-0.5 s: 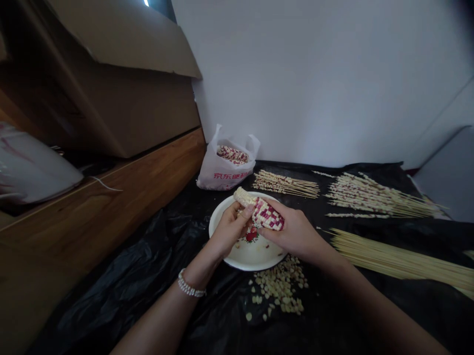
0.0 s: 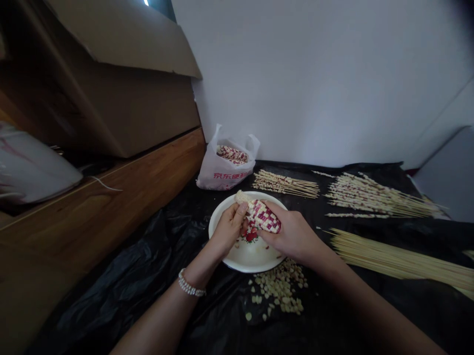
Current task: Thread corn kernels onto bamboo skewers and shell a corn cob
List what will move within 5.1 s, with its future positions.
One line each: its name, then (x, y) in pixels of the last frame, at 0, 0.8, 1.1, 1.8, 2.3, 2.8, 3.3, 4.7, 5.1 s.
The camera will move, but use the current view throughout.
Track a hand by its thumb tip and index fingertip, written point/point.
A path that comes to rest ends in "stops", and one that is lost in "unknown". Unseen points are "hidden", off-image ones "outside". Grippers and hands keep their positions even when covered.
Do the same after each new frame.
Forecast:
left hand: (248, 203)/(245, 218) (248, 208)/(249, 225) (248, 220)/(249, 223) (252, 219)/(249, 221) (250, 212)/(249, 221) (250, 210)/(249, 215) (251, 203)/(254, 213) (250, 210)/(254, 220) (252, 218)/(249, 227)
right hand: (262, 228)/(257, 205) (267, 228)/(260, 199) (267, 231)/(258, 202) (266, 230)/(258, 202) (267, 229)/(259, 201) (267, 226)/(261, 198) (270, 224)/(265, 197) (264, 225)/(258, 205) (264, 228)/(256, 206)

